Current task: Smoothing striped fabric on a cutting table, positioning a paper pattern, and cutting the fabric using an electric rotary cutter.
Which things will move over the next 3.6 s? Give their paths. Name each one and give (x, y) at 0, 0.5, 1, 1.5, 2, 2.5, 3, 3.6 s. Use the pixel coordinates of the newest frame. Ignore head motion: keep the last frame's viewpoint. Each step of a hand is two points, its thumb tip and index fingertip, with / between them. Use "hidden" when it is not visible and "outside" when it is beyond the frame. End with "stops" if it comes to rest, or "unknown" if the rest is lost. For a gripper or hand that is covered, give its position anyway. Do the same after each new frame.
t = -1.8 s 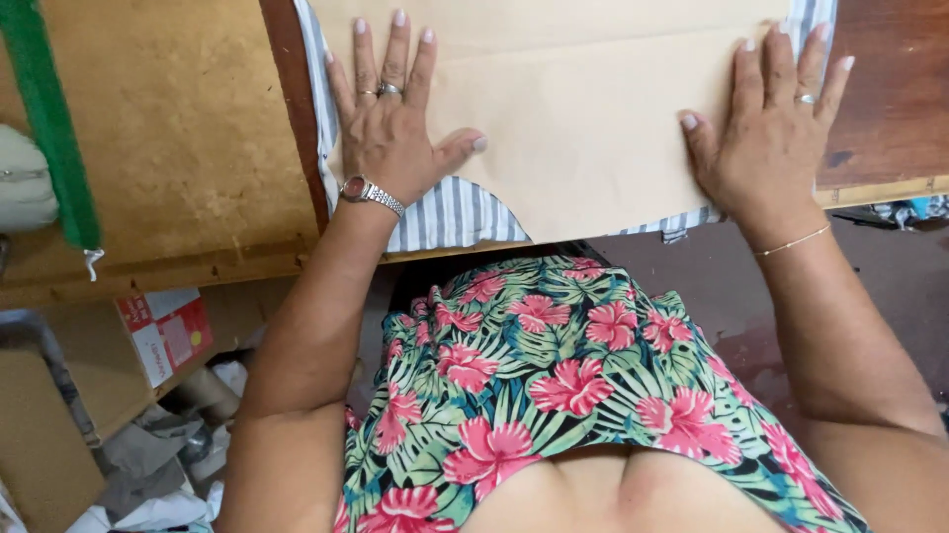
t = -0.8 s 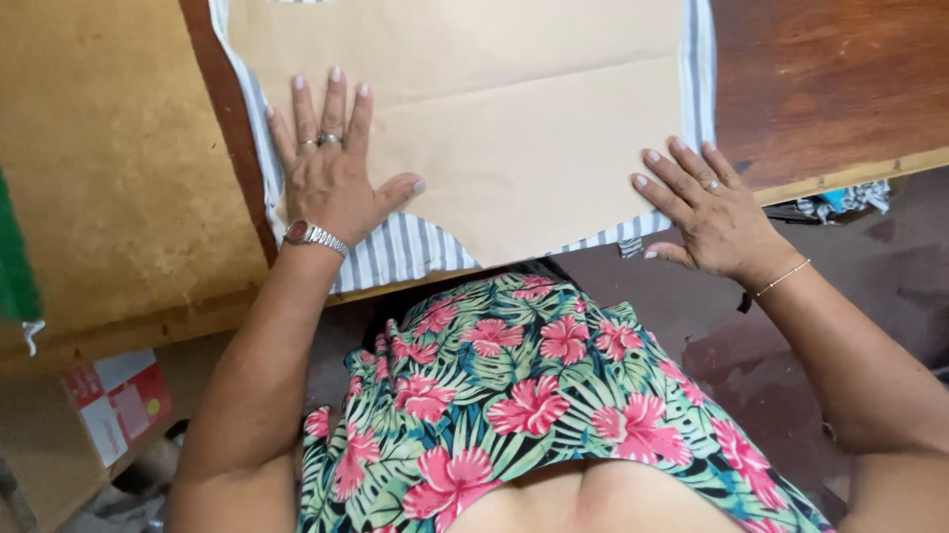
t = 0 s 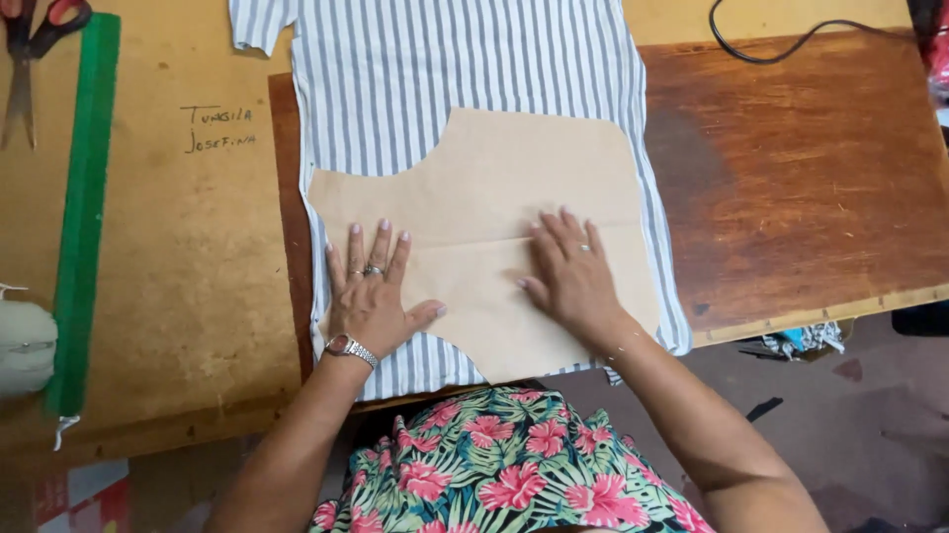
left hand: (439, 306)/(404, 234) (439, 315)/(401, 240) (429, 316)/(392, 244) (425, 316)/(385, 246) (430, 316)/(393, 239) (441, 319)/(401, 243) (387, 271)/(349, 222) (110, 322)/(110, 330)
right hand: (517, 282)/(531, 226) (467, 256)/(474, 196) (394, 209)/(385, 178) (346, 213)/(314, 202) (427, 305)/(433, 233) (576, 320)/(604, 255) (562, 269)/(571, 221) unknown

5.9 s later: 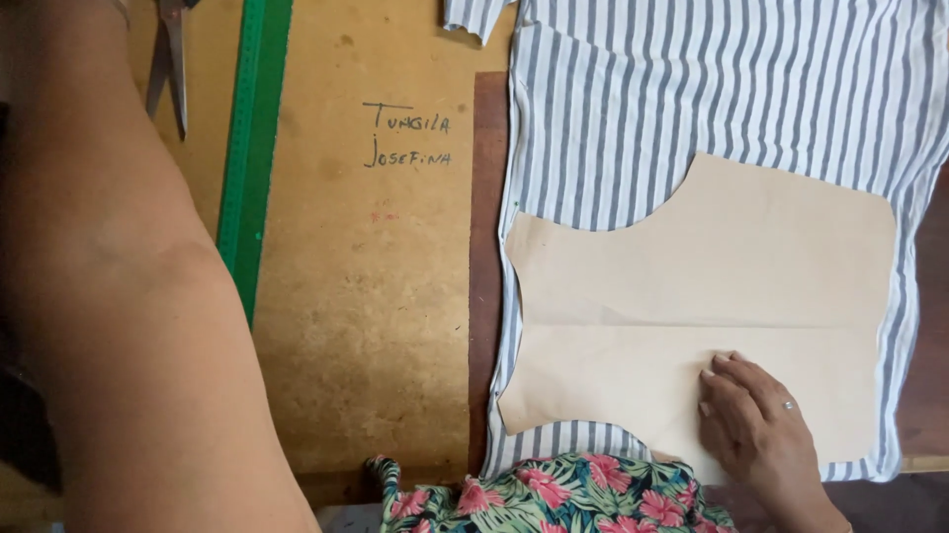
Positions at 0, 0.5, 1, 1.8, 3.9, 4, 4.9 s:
right hand: (706, 408)/(708, 376) (706, 401)/(711, 368) (787, 466)/(789, 443) (914, 496)/(908, 483) unknown

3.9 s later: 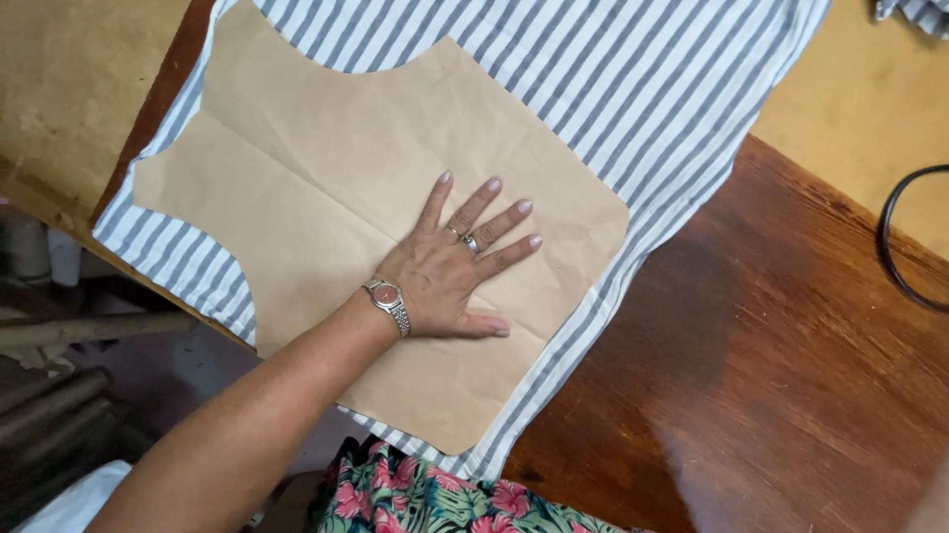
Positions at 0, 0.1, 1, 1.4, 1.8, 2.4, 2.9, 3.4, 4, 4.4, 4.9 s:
yellow electric rotary cutter: hidden hidden outside outside (352, 472) (318, 486) (416, 265) (467, 201) (416, 224) stops
blue and white striped fabric: (571, 52) (571, 52) (571, 52) (571, 52) (571, 52) (571, 52) (571, 52) (571, 52) outside outside outside
left hand: (509, 333)/(539, 238) (508, 335)/(539, 239) (495, 337)/(524, 245) (426, 293)/(446, 197) (333, 178)/(325, 90) (341, 163)/(338, 88) (337, 171)/(329, 93) (330, 177)/(332, 113) (335, 182)/(337, 124) (330, 186)/(335, 127) (336, 217)/(330, 128)

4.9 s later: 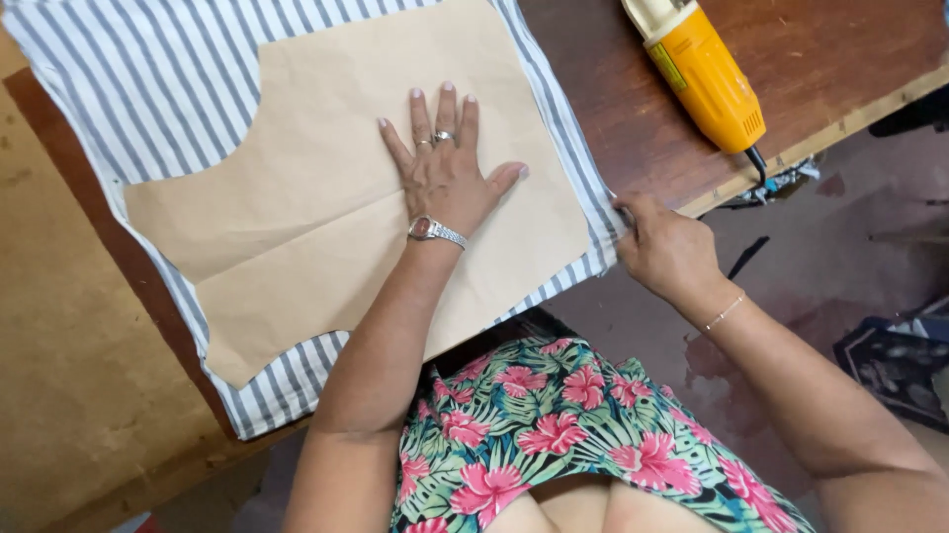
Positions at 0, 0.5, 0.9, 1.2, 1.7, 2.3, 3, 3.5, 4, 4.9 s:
yellow electric rotary cutter: (694, 62) (694, 62) (694, 62) (694, 62) (694, 62) (694, 62) (694, 62) (694, 62) (695, 56) (735, 343)
blue and white striped fabric: (200, 52) outside (274, 7) (268, 2) outside outside outside (149, 117) stops
left hand: (524, 165)/(469, 98) (527, 169)/(484, 103) (530, 175)/(491, 109) (534, 174)/(495, 109) (531, 180)/(523, 123) (520, 202)/(518, 95) (530, 204)/(504, 79) (541, 199)/(527, 89) (539, 192)/(523, 124) (547, 204)/(520, 95)
right hand: (630, 236)/(620, 201) (674, 105)/(709, 45) (546, 118)/(568, 98) (553, 103)/(581, 65) (543, 118)/(546, 104) (542, 109)/(542, 51) (524, 71)/(504, 28) (686, 105)/(725, 44) (673, 106)/(744, 60) (757, 397)/(710, 350)

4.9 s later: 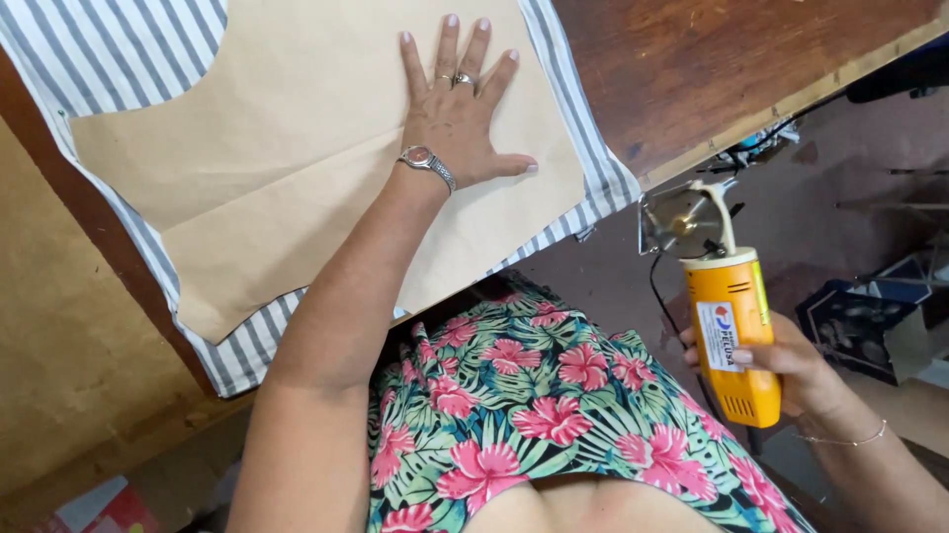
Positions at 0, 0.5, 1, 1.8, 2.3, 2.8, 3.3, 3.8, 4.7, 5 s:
yellow electric rotary cutter: (724, 303) (691, 312) (680, 300) (681, 281) (676, 262) (665, 235) (654, 190) (641, 138) (630, 62) (729, 55)
left hand: (539, 166)/(513, 51) (543, 161)/(514, 41) (544, 160)/(517, 44) (548, 165)/(526, 46) (551, 171)/(533, 53) (558, 179)/(544, 62) (562, 185)/(551, 68) (560, 190)/(551, 70) (567, 199)/(556, 79) (621, 218)/(637, 95)
right hand: (740, 358)/(696, 314) (699, 363)/(689, 338) (681, 353)/(674, 320) (680, 330)/(681, 298) (676, 311)/(680, 285) (666, 284)/(678, 268) (656, 240)/(670, 229) (638, 200)/(657, 183) (626, 134)/(644, 118) (700, 125)/(721, 117)

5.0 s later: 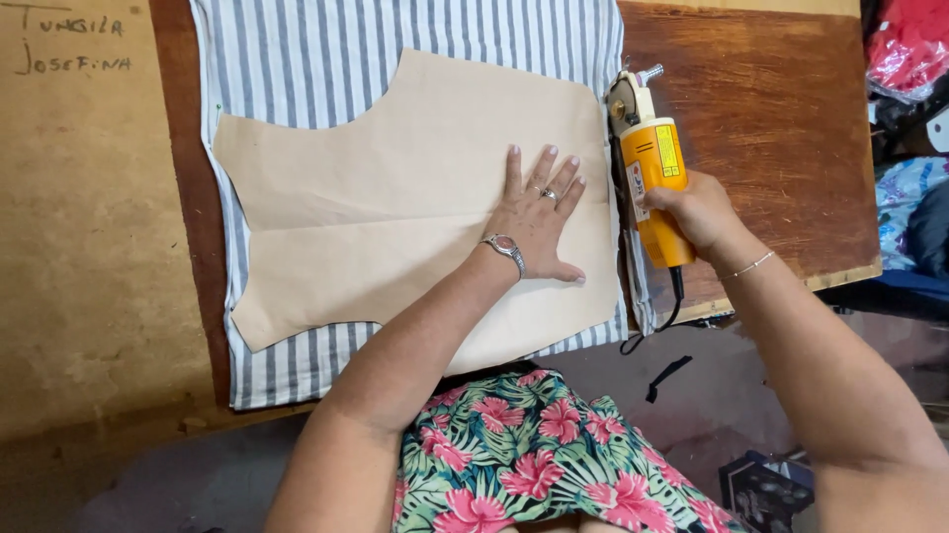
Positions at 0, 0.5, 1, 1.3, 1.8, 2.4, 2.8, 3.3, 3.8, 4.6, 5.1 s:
yellow electric rotary cutter: (649, 163) (658, 115) (711, 123) (709, 107) (706, 94) (706, 86) (703, 87) (692, 78) (666, 65) (630, 51) (599, 39)
left hand: (583, 281)/(581, 182) (590, 279)/(589, 183) (606, 246)/(598, 179) (595, 237)/(589, 163) (619, 225)/(581, 130) (585, 181)/(567, 132) (582, 194)/(543, 113) (584, 194)/(546, 111) (582, 195)/(544, 111) stops
right hand: (633, 203)/(647, 194) (638, 155)/(655, 147) (716, 167)/(714, 146) (734, 140)/(719, 124) (733, 122)/(712, 108) (736, 117)/(718, 101) (731, 117)/(713, 100) (723, 110)/(709, 95) (702, 96)/(683, 78) (666, 82)/(635, 60) (638, 73)/(618, 51)

